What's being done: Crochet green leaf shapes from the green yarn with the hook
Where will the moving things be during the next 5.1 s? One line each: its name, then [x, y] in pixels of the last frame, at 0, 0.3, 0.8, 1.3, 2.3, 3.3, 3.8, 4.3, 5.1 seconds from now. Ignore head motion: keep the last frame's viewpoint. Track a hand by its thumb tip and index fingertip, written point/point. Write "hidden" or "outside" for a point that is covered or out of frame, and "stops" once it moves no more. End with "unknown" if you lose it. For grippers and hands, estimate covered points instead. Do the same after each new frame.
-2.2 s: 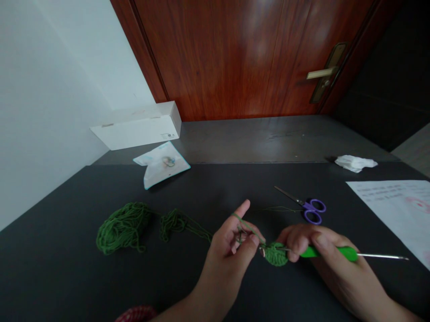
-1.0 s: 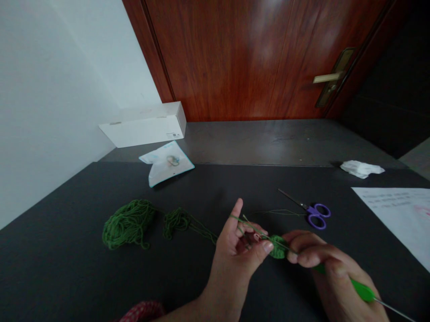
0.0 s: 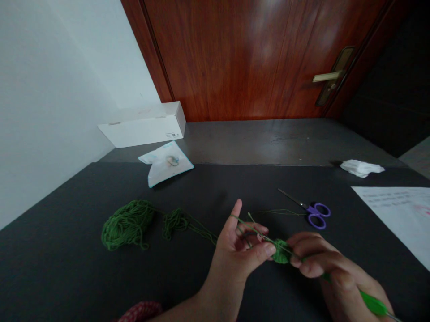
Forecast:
green-handled crochet hook: [348, 289] [343, 294] [335, 292] [327, 290] hidden [341, 320] [364, 321] outside [318, 318]
green crocheted leaf with pink stitch marker: [281, 250] [281, 245] [284, 251] [284, 249] [287, 248] [280, 282] [285, 314] outside [289, 287]
left hand: [276, 244]/[238, 205] [275, 243]/[240, 201] [258, 226]/[246, 200] [262, 229]/[250, 199] [276, 243]/[242, 199] [279, 293]/[265, 217] outside/[284, 249] outside/[305, 283] [291, 300]/[277, 231]
right hand: [339, 282]/[306, 279] [332, 297]/[298, 284] unknown

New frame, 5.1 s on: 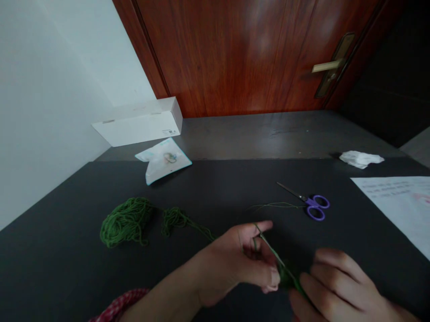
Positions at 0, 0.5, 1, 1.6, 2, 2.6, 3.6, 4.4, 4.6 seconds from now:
green-handled crochet hook: [316, 309] [355, 312] [412, 318] [336, 266] [336, 272] [332, 264] [338, 273] [337, 269] [338, 269]
green crocheted leaf with pink stitch marker: [288, 278] [284, 314] [286, 299] [289, 283] [285, 266] [284, 267] [282, 264] [284, 266] [286, 267]
left hand: [289, 292]/[275, 224] outside/[308, 277] outside/[318, 308] [291, 292]/[267, 217] [286, 272]/[258, 203] [287, 265]/[256, 207] [276, 239]/[260, 202] [264, 224]/[256, 197] [257, 221]/[254, 197]

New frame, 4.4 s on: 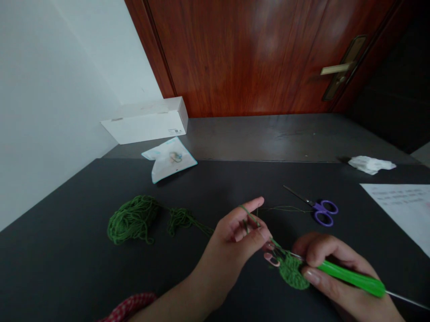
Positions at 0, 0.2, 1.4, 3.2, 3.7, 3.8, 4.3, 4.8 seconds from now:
green-handled crochet hook: [349, 276] [351, 277] [356, 275] hidden [347, 254] [355, 252] [377, 261] [398, 282]
green crocheted leaf with pink stitch marker: [294, 271] [295, 272] [295, 265] [301, 290] [303, 283] [307, 290] [304, 293] [299, 284]
left hand: [274, 227]/[264, 199] [266, 224]/[261, 199] [264, 224]/[252, 192] [303, 279]/[274, 216] [308, 291]/[268, 216] [313, 299]/[271, 219] [313, 302]/[274, 220] [308, 292]/[272, 217]

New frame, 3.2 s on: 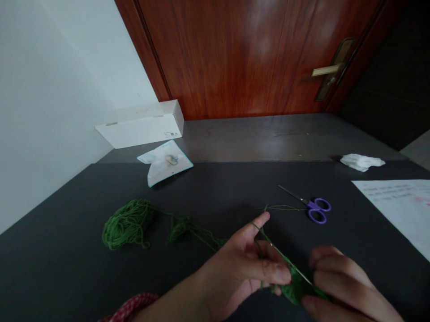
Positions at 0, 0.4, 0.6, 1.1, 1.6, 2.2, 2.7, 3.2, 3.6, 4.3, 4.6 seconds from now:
green-handled crochet hook: hidden [335, 250] [343, 247] [363, 255] [382, 274] [340, 287] [307, 296] [328, 302] [336, 306] [364, 254] [335, 241]
green crocheted leaf with pink stitch marker: [294, 287] [296, 281] [299, 288] [297, 290] [292, 281] [281, 263] [280, 250] [284, 261] [282, 259] [283, 273] [281, 265]
left hand: [294, 276]/[269, 216] [299, 288]/[263, 216] [304, 296]/[266, 218] [304, 298]/[268, 220] [300, 289]/[267, 217] [290, 271]/[261, 210] [279, 250]/[246, 199] [292, 268]/[255, 207] [288, 267]/[254, 204] [287, 275]/[272, 218] [286, 268]/[269, 213]

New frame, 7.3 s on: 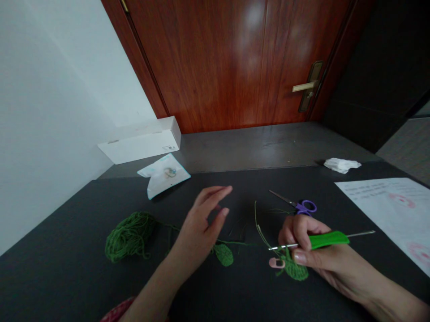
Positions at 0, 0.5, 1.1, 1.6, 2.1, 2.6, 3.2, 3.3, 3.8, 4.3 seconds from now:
green-handled crochet hook: [325, 240] [321, 241] [331, 260] [317, 283] [321, 245] [318, 238] [329, 249] [323, 242] stops
green crocheted leaf with pink stitch marker: [294, 266] [299, 273] [279, 258] [281, 274] [282, 268] [284, 269] [277, 259] [279, 260] [282, 264] [279, 262]
left hand: [226, 213]/[233, 193] [199, 193]/[213, 178] [276, 277]/[271, 222] [286, 269]/[262, 218] [284, 274]/[264, 220] [286, 275]/[269, 226] [278, 265]/[261, 220] [279, 263]/[262, 220] [281, 266]/[264, 223] [283, 268]/[259, 219]
right hand: [295, 255]/[308, 253] [299, 262]/[309, 257] [280, 252]/[299, 263] [304, 289]/[286, 280] [303, 223]/[300, 253] [299, 218]/[304, 250] [310, 226]/[303, 255] [306, 221]/[304, 249] [305, 220]/[311, 255] [304, 221]/[307, 254]

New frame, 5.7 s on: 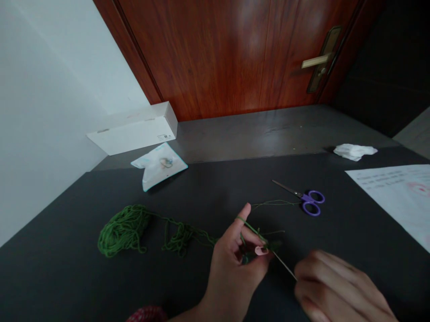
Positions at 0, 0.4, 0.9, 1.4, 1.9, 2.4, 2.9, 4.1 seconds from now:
green-handled crochet hook: [322, 311] [297, 295] [326, 299] [373, 296] [376, 292] [316, 238] [321, 244] [340, 270]
green crocheted leaf with pink stitch marker: [273, 247] [271, 241] [275, 256] [280, 273] [279, 279] [275, 255] [273, 253] [274, 267]
left hand: [274, 250]/[252, 207] [268, 243]/[237, 199] [283, 262]/[257, 210] [283, 283]/[267, 220] [287, 284]/[273, 226] [278, 255]/[264, 208] [277, 248]/[251, 202] [273, 248]/[254, 204]
right hand: [304, 305]/[291, 307] [289, 287]/[280, 295] [309, 311]/[294, 298] outside/[309, 297] [340, 277]/[325, 304] [303, 219]/[298, 237] [306, 222]/[297, 246] [276, 269]/[302, 279]

